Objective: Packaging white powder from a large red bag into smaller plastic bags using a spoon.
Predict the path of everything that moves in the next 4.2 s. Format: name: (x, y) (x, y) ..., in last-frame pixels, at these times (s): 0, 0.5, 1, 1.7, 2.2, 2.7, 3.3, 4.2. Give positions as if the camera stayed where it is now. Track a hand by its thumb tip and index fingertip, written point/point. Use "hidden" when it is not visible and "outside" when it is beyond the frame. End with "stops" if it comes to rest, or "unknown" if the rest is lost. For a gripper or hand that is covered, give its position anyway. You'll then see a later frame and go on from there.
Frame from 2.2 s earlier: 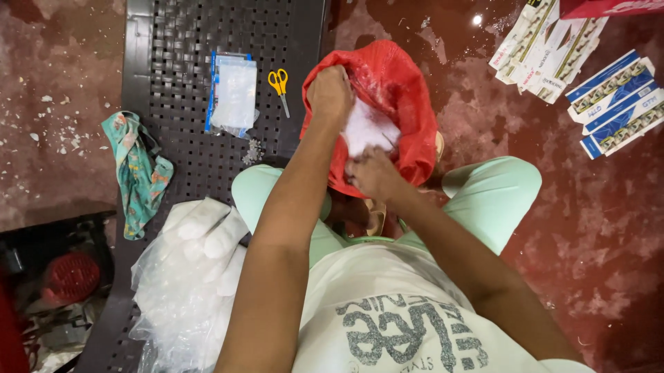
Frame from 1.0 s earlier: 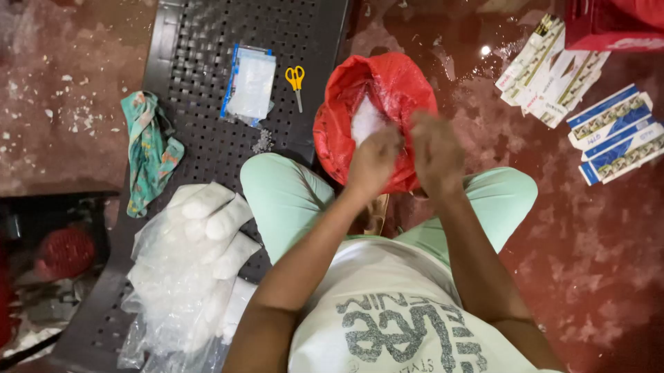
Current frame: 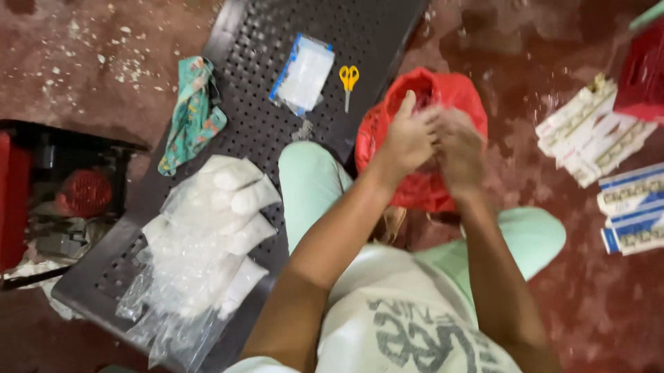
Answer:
small clear plastic bag: hidden (307, 102) (315, 100) (401, 95) (432, 140) (421, 144) (421, 157) (448, 164)
left hand: (416, 106)/(437, 104) (282, 91)/(273, 74) (295, 99)/(294, 86) (374, 121)/(382, 104) (432, 152)/(433, 132) (410, 154)/(400, 156) (412, 166)/(407, 161) (435, 164)/(450, 149)
right hand: (454, 134)/(441, 124) (636, 216)/(613, 209) (579, 206)/(572, 196) (421, 113)/(440, 84) (441, 142)/(440, 130) (422, 164)/(430, 146) (432, 159)/(435, 145) (486, 145)/(463, 135)

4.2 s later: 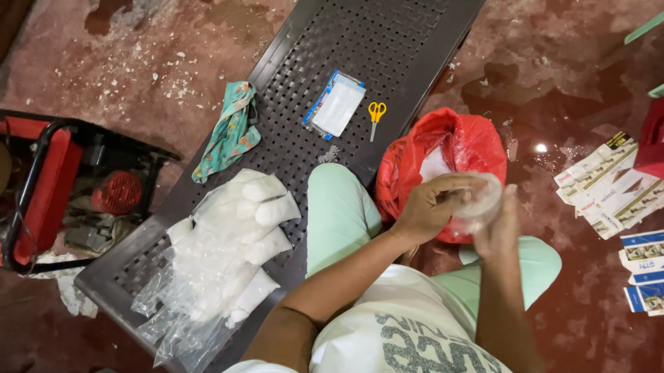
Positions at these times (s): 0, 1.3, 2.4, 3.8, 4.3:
small clear plastic bag: (476, 199) (451, 170) (453, 163) (450, 179) (463, 183)
left hand: (465, 196)/(481, 184) (443, 175)/(448, 157) (441, 166)/(438, 142) (442, 185)/(450, 160) (460, 196)/(466, 169)
right hand: (513, 186)/(490, 175) (473, 177)/(476, 164) (480, 183)/(484, 185) (542, 198)/(530, 198) (524, 185)/(513, 185)

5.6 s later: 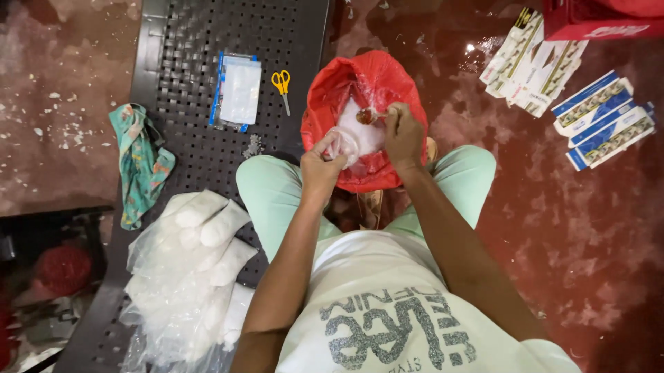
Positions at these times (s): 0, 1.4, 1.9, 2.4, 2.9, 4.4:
small clear plastic bag: (343, 147) (340, 153) (338, 151) (336, 151) (335, 156) (339, 163)
gold metal spoon: (373, 116) (379, 128) (368, 117) (385, 125) hidden (357, 115)
left hand: (343, 161)/(335, 134) (342, 160)/(331, 138) (341, 158)/(332, 136) (337, 159)/(328, 137) (334, 164)/(326, 143) (333, 174)/(330, 155)
right hand: (391, 111)/(388, 111) (401, 107)/(398, 117) (391, 100)/(392, 108) (401, 113)/(404, 107) (358, 118)/(360, 122) (369, 103)/(371, 109)

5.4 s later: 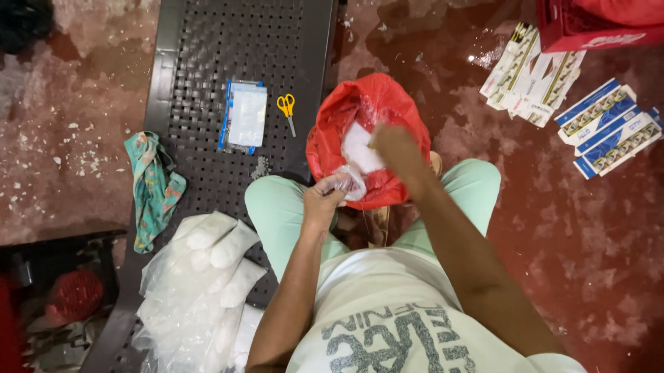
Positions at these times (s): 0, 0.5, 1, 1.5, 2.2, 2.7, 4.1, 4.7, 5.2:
small clear plastic bag: (350, 183) (351, 183) (357, 151) (359, 152) (358, 142) (373, 133) (371, 136) (362, 143) (364, 140)
left hand: (346, 189)/(343, 172) (346, 191)/(347, 174) (351, 154)/(351, 137) (349, 161)/(359, 148) (349, 150)/(358, 136) (369, 140)/(364, 135) (362, 139)/(367, 119) (358, 138)/(354, 125) (352, 145)/(370, 131)
right hand: (385, 137)/(385, 136) (377, 153)/(376, 152) (388, 125)/(391, 135) (392, 132)/(394, 136) (369, 138)/(366, 127) (383, 124)/(382, 115) (380, 126)/(377, 124) (370, 139)/(370, 128) (377, 136)/(372, 123)

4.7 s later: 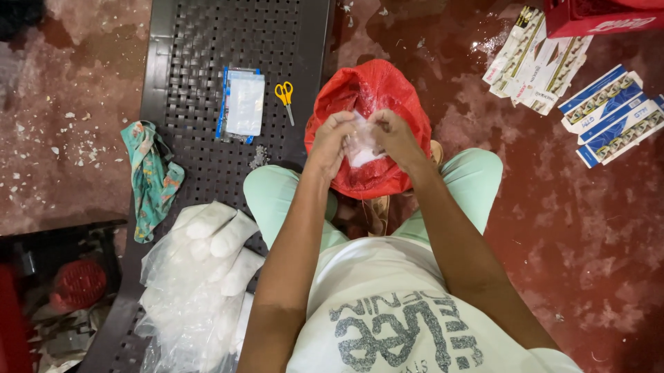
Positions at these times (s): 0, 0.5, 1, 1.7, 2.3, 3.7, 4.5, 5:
small clear plastic bag: (360, 136) (362, 133) (362, 141) (347, 153) (349, 160) stops
left hand: (356, 130)/(352, 117) (350, 138)/(368, 123) (348, 143)/(353, 122) (349, 168)/(342, 140) (350, 167)/(346, 145) (353, 168)/(354, 144) (349, 169)/(341, 145) (348, 172)/(342, 146)
right hand: (368, 131)/(368, 120) (375, 128)/(371, 115) (390, 140)/(389, 112) (371, 123)/(371, 122) (372, 116)/(372, 114) (377, 126)/(379, 130) (374, 124)/(377, 126) (382, 113)/(384, 113)

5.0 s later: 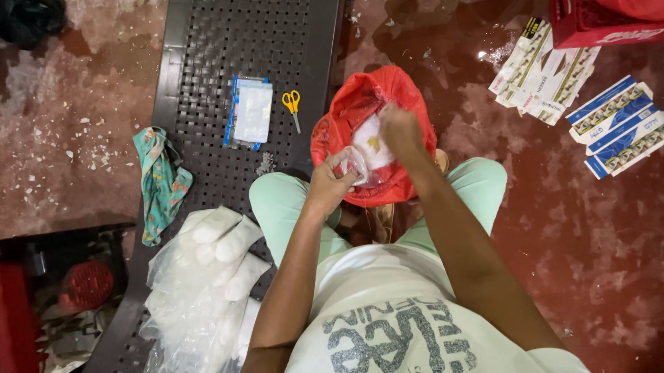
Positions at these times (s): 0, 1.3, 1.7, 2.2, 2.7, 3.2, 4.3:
small clear plastic bag: (355, 166) (357, 162) (366, 158) (372, 154) (366, 155) (358, 167) (356, 176)
gold metal spoon: (377, 141) (382, 140) (415, 127) (385, 146) (373, 149) (382, 127) hidden
left hand: (353, 178)/(347, 152) (360, 174)/(356, 148) (364, 173)/(360, 148) (373, 168)/(369, 144) (369, 167)/(364, 141) (360, 177)/(352, 156) (359, 186)/(355, 165)
right hand: (388, 119)/(389, 120) (383, 126)/(387, 130) (445, 108)/(437, 111) (398, 125)/(396, 129) (382, 135)/(381, 138) (393, 111)/(393, 118) (384, 134)/(388, 136)

